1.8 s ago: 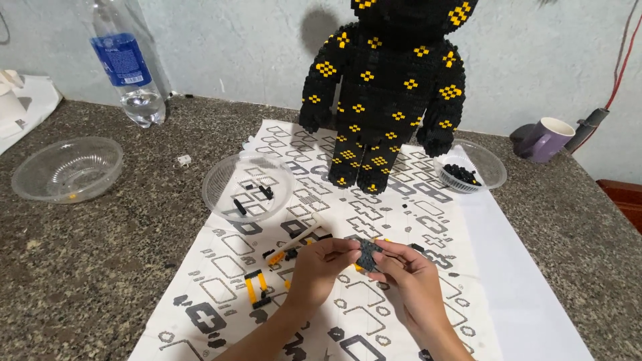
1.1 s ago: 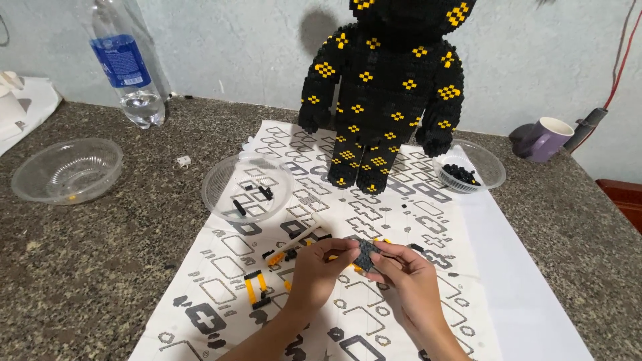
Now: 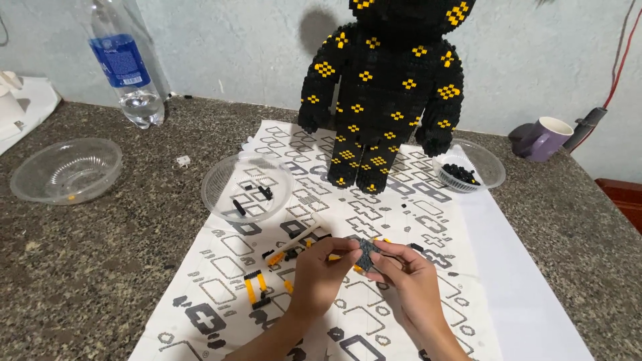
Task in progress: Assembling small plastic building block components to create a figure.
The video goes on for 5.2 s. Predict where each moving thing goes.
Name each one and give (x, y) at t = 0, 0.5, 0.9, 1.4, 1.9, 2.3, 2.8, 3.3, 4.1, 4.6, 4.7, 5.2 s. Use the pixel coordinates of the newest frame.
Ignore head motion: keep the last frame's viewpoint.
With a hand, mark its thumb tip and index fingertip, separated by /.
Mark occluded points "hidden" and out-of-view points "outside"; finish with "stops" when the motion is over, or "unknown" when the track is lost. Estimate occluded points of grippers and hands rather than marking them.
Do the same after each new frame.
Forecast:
black building block assembly: (366, 255) (366, 255) (366, 255) (366, 255) (367, 256) (366, 260) (356, 279) (360, 284) (361, 284) (360, 284) (359, 289) (364, 276)
small white plastic hammer: (303, 235) (303, 235) (303, 235) (303, 235) (303, 235) (303, 235) (324, 253) (350, 275) (350, 273) (354, 277) (361, 284) (329, 226)
left hand: (357, 252)/(357, 246) (356, 251)/(357, 246) (356, 252)/(357, 246) (356, 252)/(357, 247) (358, 255)/(359, 242) (361, 258)/(361, 246) (310, 231)/(309, 230) (348, 274)/(337, 285) (345, 273)/(348, 278) (345, 276)/(347, 280) (350, 284)/(358, 282) (322, 230)/(328, 230)
right hand: (374, 258)/(374, 245) (375, 256)/(375, 244) (374, 257)/(374, 243) (375, 257)/(375, 244) (375, 258)/(375, 245) (373, 258)/(371, 249) (359, 284)/(353, 267) (364, 298)/(357, 259) (364, 298)/(358, 260) (363, 299)/(358, 258) (365, 299)/(358, 259) (369, 294)/(357, 253)

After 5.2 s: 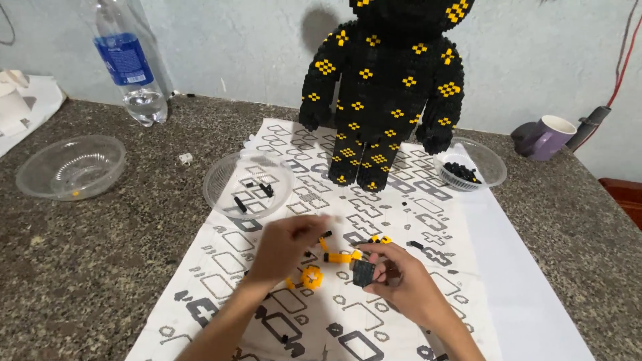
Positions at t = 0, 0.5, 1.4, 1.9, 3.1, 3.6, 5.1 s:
small white plastic hammer: (328, 222) (316, 213) (323, 227) (307, 229) stops
small black brick: hidden hidden hidden hidden (358, 253) (362, 255) (372, 247)
left hand: (322, 226)/(328, 227) (296, 232)/(314, 215) (304, 232)/(312, 231) (332, 248)/(334, 233) (355, 259)/(349, 251) (323, 232)/(329, 226) (333, 259)/(332, 242)
right hand: (369, 290)/(357, 250) (360, 295)/(353, 255) (364, 291)/(353, 257) (361, 285)/(352, 261) (365, 257)/(359, 255) (369, 257)/(363, 252) (373, 253)/(367, 244)

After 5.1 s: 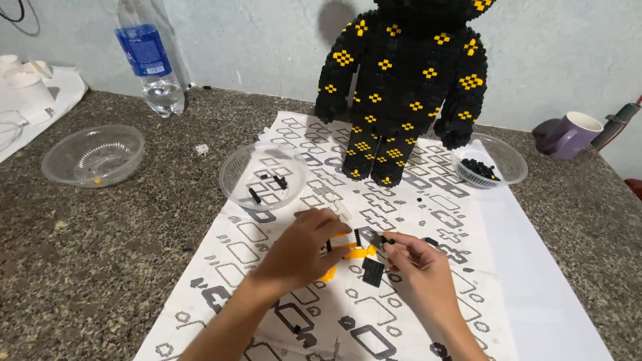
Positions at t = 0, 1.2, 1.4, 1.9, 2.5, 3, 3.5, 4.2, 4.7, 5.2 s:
black building block assembly: (373, 272) (373, 272) (373, 272) (374, 270) (372, 276) (372, 276) (372, 276) (373, 270) (378, 260) (379, 259)
small black brick: (387, 241) (371, 245) (372, 253) (371, 254) (371, 257) (373, 257) (365, 261) hidden hidden hidden
left hand: (347, 251)/(347, 234) (366, 247)/(368, 246) (370, 252)/(373, 252) (360, 249)/(359, 246) (370, 253)/(372, 249) (371, 256)/(372, 254) (348, 240)/(354, 239) (363, 253)/(367, 253) (369, 257)/(374, 249) (372, 258)/(371, 251)
right hand: (388, 246)/(382, 237) (372, 257)/(368, 237) (373, 257)/(378, 231) (365, 287)/(367, 250) (367, 264)/(363, 264) (366, 265)/(365, 268) (365, 268)/(360, 263) (362, 286)/(372, 257) (384, 254)/(378, 243) (389, 253)/(382, 240)

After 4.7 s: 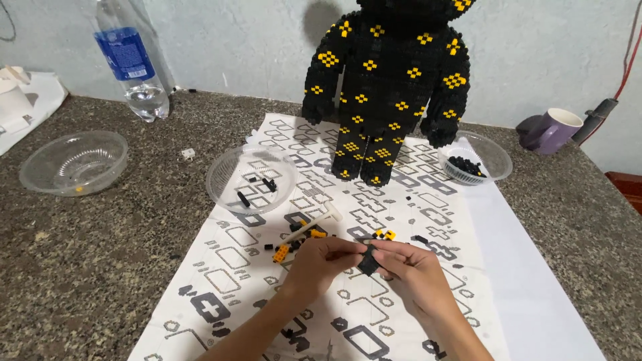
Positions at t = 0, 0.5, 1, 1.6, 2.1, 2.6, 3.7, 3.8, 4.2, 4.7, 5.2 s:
black building block assembly: (369, 261) (370, 259) (371, 258) (369, 260) (368, 260) (368, 261) (369, 261) (370, 261) (370, 262) (364, 274) (365, 273)
left hand: (360, 257)/(365, 249) (363, 258)/(362, 252) (363, 258)/(362, 251) (363, 259)/(361, 254) (361, 260)/(361, 252) (361, 259)/(360, 253) (362, 258)/(361, 253) (363, 259)/(362, 254) (364, 259)/(361, 254) (327, 232)/(327, 227) (330, 221)/(319, 225)
right hand: (375, 254)/(369, 243) (379, 253)/(373, 240) (380, 252)/(374, 239) (376, 250)/(371, 240) (374, 251)/(369, 241) (372, 251)/(367, 241) (373, 251)/(369, 240) (374, 251)/(370, 241) (374, 253)/(371, 241) (365, 266)/(360, 255) (361, 289)/(359, 257)

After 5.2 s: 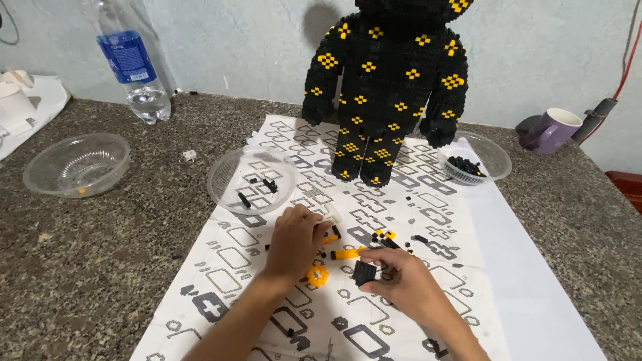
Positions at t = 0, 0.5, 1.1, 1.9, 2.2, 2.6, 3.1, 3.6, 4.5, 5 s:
small white plastic hammer: (322, 219) (328, 219) (364, 270) (364, 255) (361, 264) (367, 254) (364, 266) (358, 259) (364, 256) (333, 219)
left hand: (330, 221)/(318, 225) (325, 222)/(323, 234) (349, 268)/(352, 268) (350, 259)/(355, 256) (352, 264)/(354, 265) (355, 257)/(361, 249) (350, 268)/(354, 265) (348, 262)/(351, 257) (351, 260)/(356, 255) (320, 224)/(329, 213)

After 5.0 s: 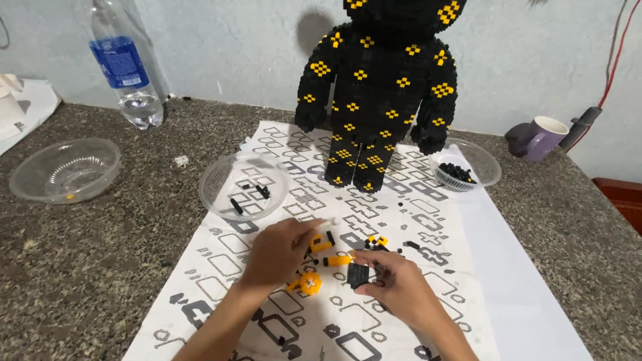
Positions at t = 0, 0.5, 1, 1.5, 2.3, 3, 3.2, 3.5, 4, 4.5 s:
black building block assembly: (358, 275) (363, 263) (373, 251) (376, 250) (371, 253) (366, 254) stops
small white plastic hammer: (324, 225) (316, 228) (310, 230) stops
left hand: (312, 230)/(321, 219) (301, 234)/(313, 224) (319, 259)/(320, 258) (334, 250)/(333, 248) (339, 247)/(347, 237) (347, 252)/(349, 244) (348, 253)/(351, 245) (349, 254)/(351, 247) (348, 256)/(350, 250) (349, 256)/(351, 252)
right hand: (355, 292)/(352, 255) (371, 269)/(363, 243) (379, 257)/(381, 236) (381, 253)/(380, 236) (374, 254)/(373, 241) (370, 257)/(370, 243) (369, 258)/(369, 244) stops

